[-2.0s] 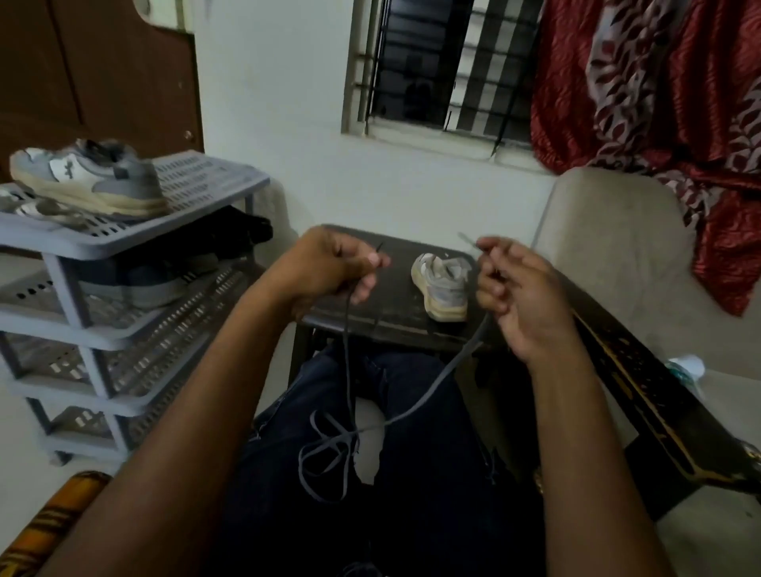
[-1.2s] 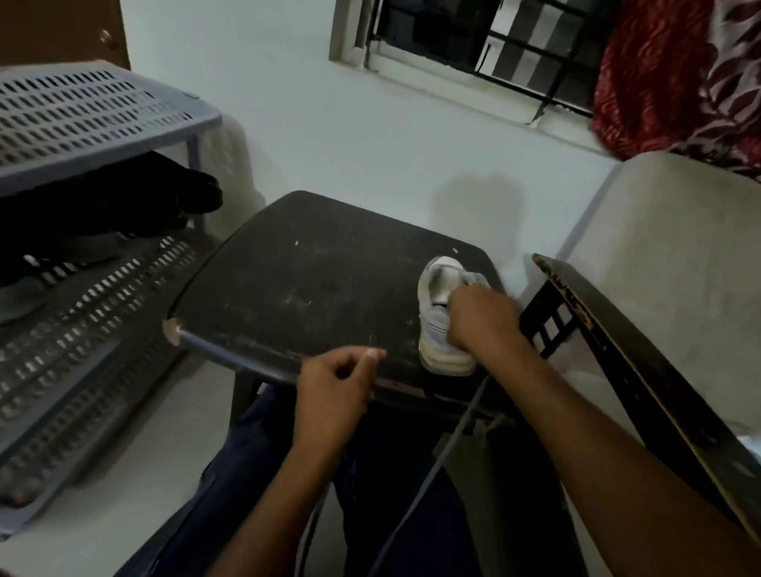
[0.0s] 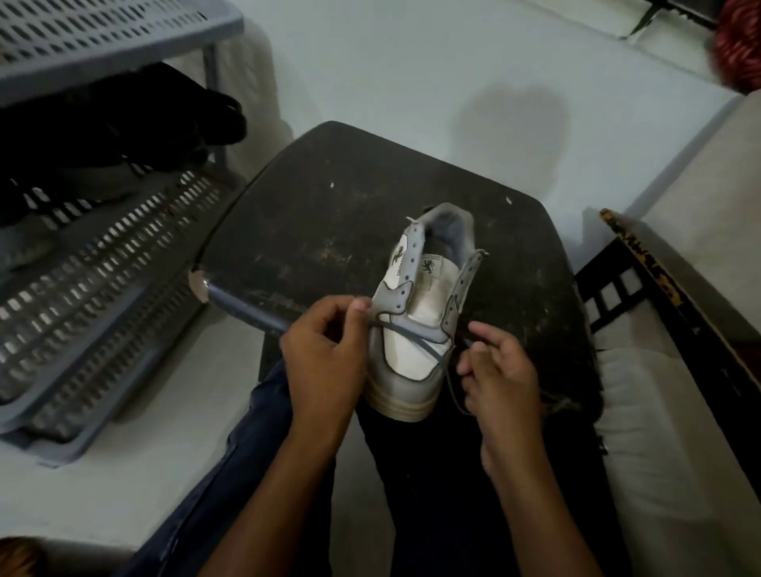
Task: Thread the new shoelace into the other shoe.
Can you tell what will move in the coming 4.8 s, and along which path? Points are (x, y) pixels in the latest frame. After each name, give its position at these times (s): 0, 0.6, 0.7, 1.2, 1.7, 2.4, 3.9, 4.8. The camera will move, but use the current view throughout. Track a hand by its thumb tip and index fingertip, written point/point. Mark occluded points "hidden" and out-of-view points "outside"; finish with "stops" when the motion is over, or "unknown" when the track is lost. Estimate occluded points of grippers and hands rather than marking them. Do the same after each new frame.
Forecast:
grey and white sneaker: (421, 307) (421, 307) (421, 307) (428, 300) (429, 296) (425, 299) (411, 293) (406, 278)
grey shoelace: (414, 339) (455, 418) (454, 415) (455, 412) (460, 410) (460, 417) (455, 393) (445, 233)
left hand: (355, 294)/(372, 302) (402, 321)/(408, 336) (417, 335)/(417, 345) (438, 359)/(435, 367) (431, 354)/(438, 350) (431, 351)/(435, 358) (427, 350)/(433, 346) (425, 342)/(429, 344)
right hand: (468, 344)/(459, 325) (477, 337)/(472, 347) (466, 332)/(464, 344) (461, 319)/(464, 332) (457, 309)/(461, 320) (464, 340)/(466, 349) (422, 337)/(429, 312) (467, 23)/(467, 42)

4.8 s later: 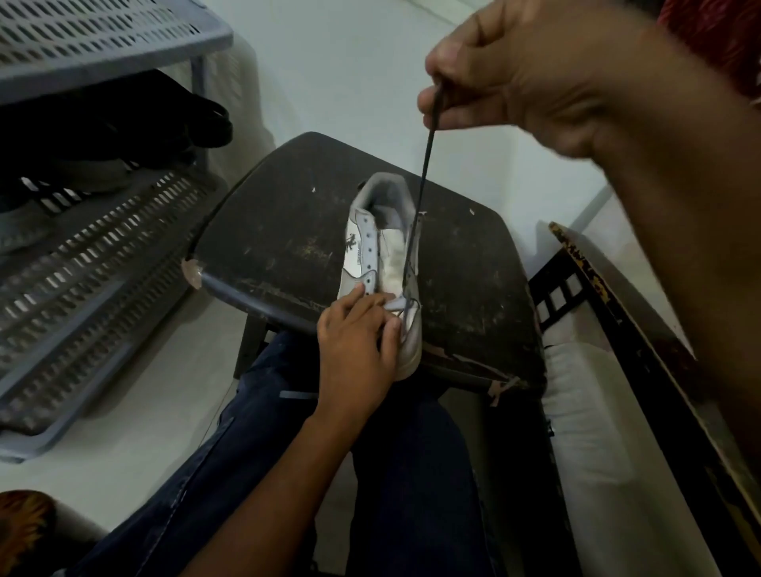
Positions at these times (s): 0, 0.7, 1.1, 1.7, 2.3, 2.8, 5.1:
grey and white sneaker: (383, 268) (392, 276) (396, 277) (401, 297) (381, 283) (390, 280) (389, 285)
grey shoelace: (416, 226) (420, 290) (440, 209) (415, 435) (398, 399) (402, 408) (434, 288)
left hand: (398, 322)/(401, 325) (415, 317)/(410, 318) (406, 306)/(404, 310) (299, 156)/(322, 189) (358, 283)/(350, 292) (379, 286)/(363, 280) (371, 268)/(361, 292)
right hand: (433, 73)/(432, 86) (434, 245)/(442, 263) unknown

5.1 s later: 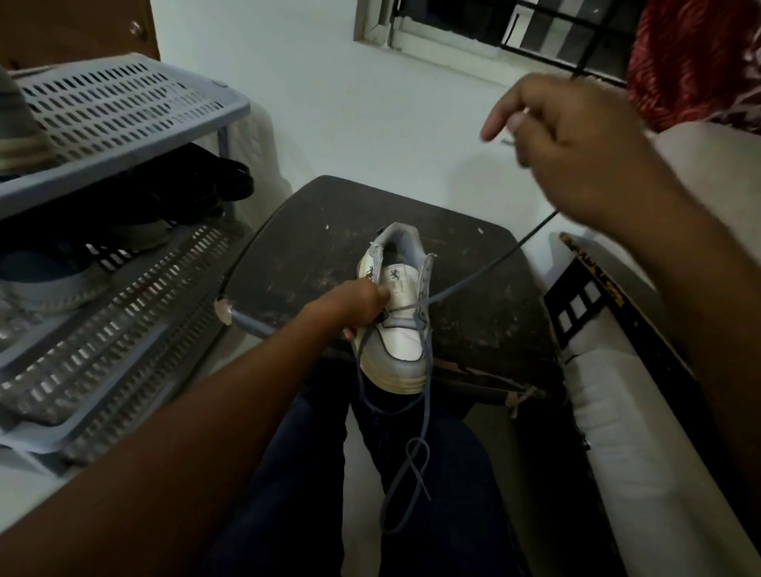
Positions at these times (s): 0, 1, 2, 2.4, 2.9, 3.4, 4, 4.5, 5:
grey and white sneaker: (397, 307) (396, 325) stops
grey shoelace: (428, 305) outside (418, 443) (463, 407) (546, 408) (450, 459) (446, 454) (443, 458) (439, 452)
left hand: (379, 292)/(372, 315) (482, 317)/(510, 344) (458, 285)/(465, 298) (487, 272)/(491, 289) (483, 216)/(496, 229) (497, 257)/(520, 277) (491, 275)/(511, 296) (497, 285)/(502, 324) (489, 285)/(506, 341)
right hand: (513, 102)/(482, 123) (538, 236)/(505, 226) (457, 352)/(453, 348) (640, 271)/(586, 305) unknown

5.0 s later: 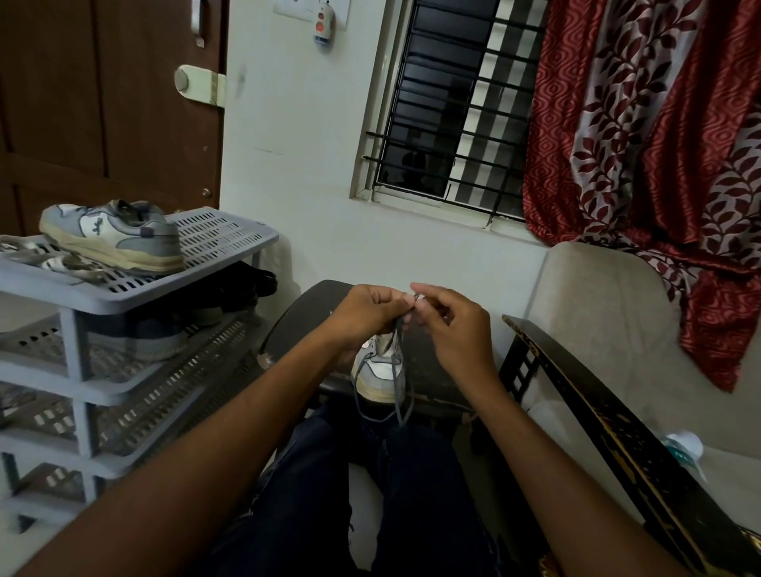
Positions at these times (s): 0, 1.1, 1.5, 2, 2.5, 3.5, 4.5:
grey and white sneaker: (380, 364) (380, 364) (380, 364) (388, 353) (389, 351) (387, 347) (393, 342)
grey shoelace: (398, 369) (396, 356) (400, 314) (402, 289) (417, 276) (390, 363) (407, 331)
left hand: (411, 299)/(418, 316) (419, 306)/(417, 320) (396, 352)/(396, 346) (405, 377)/(369, 344) (388, 368)/(371, 360) (379, 385)/(381, 385) (392, 395)/(399, 365)
right hand: (417, 300)/(412, 283) (420, 297)/(433, 319) (426, 257)/(430, 274) (425, 228)/(435, 246) (447, 218)/(445, 239) (415, 347)/(401, 357) (426, 283)/(426, 291)

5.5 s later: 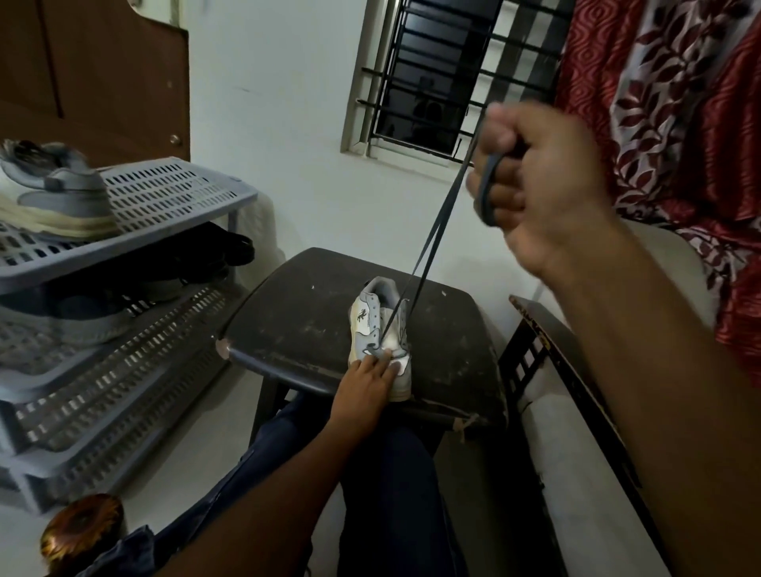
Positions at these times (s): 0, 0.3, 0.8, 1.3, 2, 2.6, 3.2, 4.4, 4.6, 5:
grey shoelace: (434, 238) (475, 211) (449, 259) (416, 371) (404, 345) (408, 382) (406, 413) (392, 435) (392, 408) (397, 374)
left hand: (385, 387)/(398, 353) (383, 386)/(396, 352) (433, 350)/(420, 307) (277, 268)/(292, 293) (223, 262)/(236, 282) (398, 126)/(422, 183) outside (324, 144)/(317, 171) (303, 236)/(295, 250) (363, 321)/(365, 327)
right hand: (498, 100)/(518, 135) (581, 2)/(636, 70) (518, 170)/(552, 213) (529, 343)/(528, 371) (663, 367)/(658, 366) (607, 243)/(569, 230) (749, 85)/(674, 86) (529, 225)/(520, 215) (472, 297)/(458, 294) (418, 337)/(424, 321)

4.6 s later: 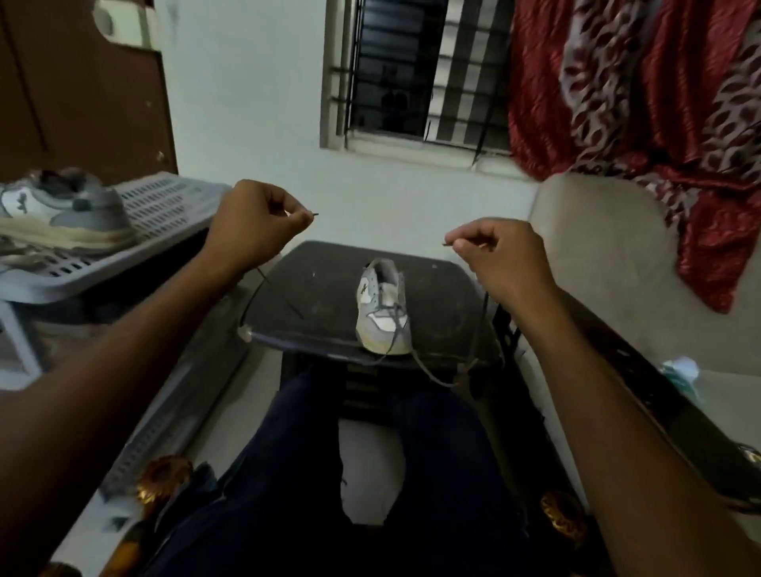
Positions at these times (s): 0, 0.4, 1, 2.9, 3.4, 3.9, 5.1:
grey shoelace: (402, 339) (401, 331) (395, 331) (394, 307) (376, 263) (373, 293) (395, 332)
left hand: (314, 215)/(308, 228) (366, 292)/(369, 296) (373, 304)/(374, 306) (387, 316)/(380, 299) (388, 315)/(380, 298) (312, 292)/(315, 292) (388, 312)/(386, 314)
right hand: (452, 244)/(441, 243) (415, 300)/(418, 285) (401, 302)/(407, 279) (406, 299)/(431, 293) unknown

